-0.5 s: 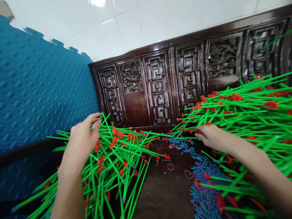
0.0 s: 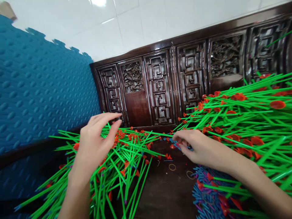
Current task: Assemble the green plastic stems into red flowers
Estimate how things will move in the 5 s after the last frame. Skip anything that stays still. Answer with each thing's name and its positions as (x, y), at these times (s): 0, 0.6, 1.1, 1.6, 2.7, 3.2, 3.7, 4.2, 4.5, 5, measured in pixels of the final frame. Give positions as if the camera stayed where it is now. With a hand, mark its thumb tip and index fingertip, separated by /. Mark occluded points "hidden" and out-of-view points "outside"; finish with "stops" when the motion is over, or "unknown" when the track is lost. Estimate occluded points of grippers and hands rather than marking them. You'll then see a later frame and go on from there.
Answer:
green stem with red flower cup: hidden (149, 146) (140, 114) (143, 115) (138, 118) (145, 126) (144, 128) (146, 130) (147, 132) (138, 124)
left hand: (118, 122)/(120, 115) (146, 146)/(151, 141) (134, 138)/(147, 129) (139, 135)/(144, 134) (138, 134)/(143, 131) (136, 133)/(143, 123) (137, 133)/(145, 126) (139, 135)/(147, 128) (136, 136)/(147, 130) (132, 132)/(149, 131)
right hand: (181, 144)/(176, 146) (168, 161)/(167, 155) (192, 161)/(189, 165) unknown

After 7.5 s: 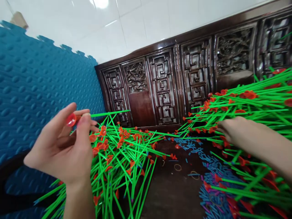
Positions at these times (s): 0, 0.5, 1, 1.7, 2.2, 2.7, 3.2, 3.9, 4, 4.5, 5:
green stem with red flower cup: hidden hidden (176, 148) (134, 102) (135, 105) (138, 129) (139, 140) (154, 140) (156, 142) (162, 149) (161, 135)
small blue plastic connector: hidden hidden hidden hidden hidden hidden hidden (171, 139) (171, 141) (169, 150) hidden
left hand: (91, 117)/(73, 103) (113, 121)/(110, 117) (149, 135)/(150, 143) (143, 130)/(136, 114) (143, 128)/(137, 115) (142, 129)/(139, 118) (141, 129)/(139, 118) (156, 143)/(160, 140) (158, 145)/(162, 142) (163, 152)/(168, 150) (149, 144)/(152, 138)

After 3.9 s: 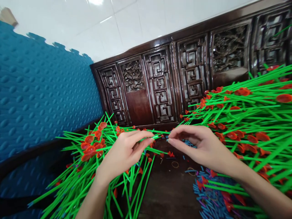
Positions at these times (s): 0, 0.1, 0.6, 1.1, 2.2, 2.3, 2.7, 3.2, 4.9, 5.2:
green stem with red flower cup: (151, 139) (152, 140) (158, 148) (157, 133) (163, 167) (162, 168) (161, 167) (160, 168) hidden hidden
green stem with red flower cup: hidden hidden hidden hidden hidden hidden hidden hidden (159, 138) (155, 128)
small blue plastic connector: (167, 137) (166, 139) (164, 148) hidden hidden hidden hidden hidden hidden hidden
left hand: (152, 141)/(156, 139) (154, 143)/(158, 140) (159, 150)/(164, 148) (145, 143)/(148, 137) (162, 154)/(168, 136) (162, 153)/(166, 135) (161, 152)/(166, 135) (160, 152)/(167, 137) (147, 141)/(151, 127) (146, 137)/(155, 122)
right hand: (169, 140)/(169, 142) (170, 141)/(167, 141) (167, 148)/(163, 151) (189, 119)/(190, 117) (165, 192)/(169, 189) (161, 189)/(163, 188) (162, 190)/(164, 185) (161, 190)/(163, 184) unknown

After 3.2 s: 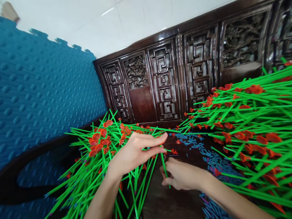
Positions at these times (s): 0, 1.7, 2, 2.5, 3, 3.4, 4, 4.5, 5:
green stem with red flower cup: hidden (165, 139) (161, 128) (150, 124) (150, 125) (152, 126) (151, 127) (144, 114) (161, 145)
small blue plastic connector: hidden hidden hidden hidden (173, 134) (181, 119) (178, 121) hidden hidden
left hand: (165, 151)/(172, 136) (153, 141)/(156, 127) (151, 137)/(161, 122) (144, 129)/(149, 121) (146, 128)/(150, 122) (148, 129)/(152, 123) (148, 129)/(153, 126) (147, 130)/(156, 127) (151, 128)/(148, 110)

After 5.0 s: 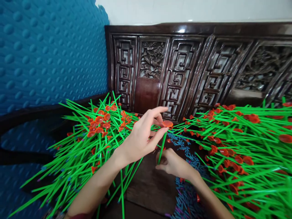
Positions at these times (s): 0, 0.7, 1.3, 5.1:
green stem with red flower cup: (163, 145) (161, 160) (160, 164) hidden
left hand: (166, 131)/(170, 114) (168, 146)/(182, 140) (166, 147)/(187, 145) (176, 147)/(178, 140)
right hand: (157, 168)/(159, 166) (153, 169)/(154, 160) (155, 166)/(152, 158) unknown

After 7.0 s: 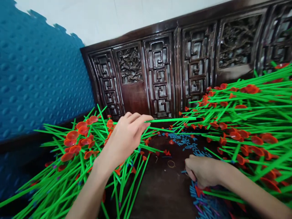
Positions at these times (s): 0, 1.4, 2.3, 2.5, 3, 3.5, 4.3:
green stem with red flower cup: (155, 121) (147, 116) (138, 109) (148, 130) (162, 156) (163, 159) (155, 138)
left hand: (147, 124)/(154, 120) (138, 119)/(145, 117) (135, 120)/(150, 117) (139, 118)/(141, 106) (161, 139)/(169, 131) (165, 143)/(173, 137) (158, 138)/(166, 128)
right hand: (210, 187)/(197, 183) (190, 114)/(188, 112) (169, 160)/(169, 155) (160, 175)/(166, 177) (166, 191)/(167, 183) (162, 179)/(165, 178) (173, 179)/(177, 171)

